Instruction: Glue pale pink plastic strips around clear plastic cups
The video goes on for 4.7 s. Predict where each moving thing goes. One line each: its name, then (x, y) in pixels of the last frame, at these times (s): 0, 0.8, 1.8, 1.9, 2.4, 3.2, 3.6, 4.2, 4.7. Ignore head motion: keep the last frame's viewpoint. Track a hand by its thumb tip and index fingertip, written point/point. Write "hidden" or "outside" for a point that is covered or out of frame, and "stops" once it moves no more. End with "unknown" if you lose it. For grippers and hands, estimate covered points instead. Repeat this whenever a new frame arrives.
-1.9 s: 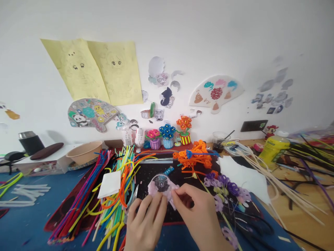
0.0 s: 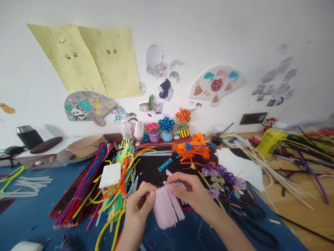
right hand: (168, 187)/(165, 189) (166, 190)/(166, 190) (170, 211)/(164, 191) (169, 194)/(166, 193) (171, 223)/(164, 195) (170, 199)/(166, 196) (171, 214)/(165, 196) stops

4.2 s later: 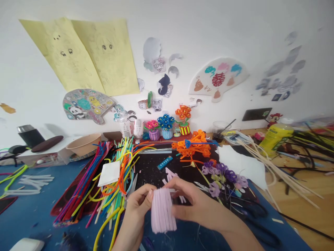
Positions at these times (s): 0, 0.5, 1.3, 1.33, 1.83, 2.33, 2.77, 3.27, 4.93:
clear plastic cup covered with pale pink strips: (164, 209) (164, 209) (164, 200) (164, 199) (167, 199) (169, 190) (168, 185) (168, 187) (162, 192)
left hand: (157, 192)/(158, 197) (157, 192)/(158, 196) (155, 187)/(159, 190) (155, 187)/(159, 188) (150, 196)/(159, 187) (151, 197)/(159, 188) (152, 197)/(156, 198) unknown
right hand: (169, 215)/(162, 196) (168, 213)/(162, 195) (163, 210)/(161, 177) (164, 208)/(161, 178) (166, 200)/(158, 183) (168, 191)/(160, 177) (171, 192)/(164, 181) (171, 193)/(166, 186) (169, 206)/(171, 176)

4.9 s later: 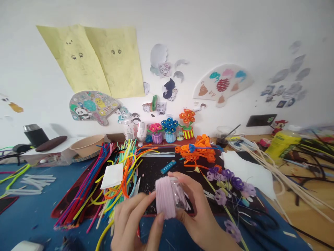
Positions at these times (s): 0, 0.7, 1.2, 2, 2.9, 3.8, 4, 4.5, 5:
clear plastic cup covered with pale pink strips: (170, 197) (168, 205) (169, 204) (169, 205) (168, 203) (153, 182) stops
pair of short pale pink strips: hidden hidden hidden hidden hidden (169, 191) (169, 188) (163, 196) (162, 209)
left hand: (155, 211)/(152, 198) (170, 214)/(160, 187) (175, 217)/(158, 186) (172, 210)/(162, 181) (161, 218)/(149, 184) (147, 189)/(153, 185) (160, 196)/(162, 205) (170, 199)/(170, 214) (169, 216)/(167, 212)
right hand: (177, 212)/(178, 181) (178, 217)/(176, 189) (179, 217)/(177, 187) (177, 204)/(167, 186) (181, 205)/(168, 189) (177, 197)/(176, 199) (178, 190)/(177, 195) (174, 196)/(171, 198) (171, 205)/(171, 205)

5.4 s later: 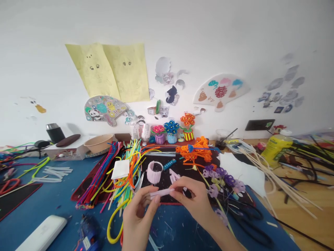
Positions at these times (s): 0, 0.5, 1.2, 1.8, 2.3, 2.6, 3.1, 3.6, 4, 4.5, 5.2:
pair of short pale pink strips: (161, 193) (162, 193) (160, 192) (160, 193) (160, 193) (159, 192) (158, 192) (149, 209) stops
left hand: (159, 198)/(156, 191) (158, 194)/(154, 193) (155, 192)/(153, 193) (154, 194)/(151, 194) (155, 192)/(151, 193) (153, 192)/(150, 191) (138, 206)/(135, 195) (134, 229)/(133, 212) (143, 216)/(140, 211) (143, 209)/(145, 206) (143, 213)/(143, 208)
right hand: (170, 192)/(170, 193) (171, 195)/(168, 193) (172, 193)/(168, 194) (170, 196)/(167, 194) (172, 195)/(168, 193) (171, 193)/(168, 194) (171, 194)/(169, 196) (166, 207)/(162, 207) (166, 207)/(161, 206) (166, 210)/(161, 210) (163, 210)/(160, 210)

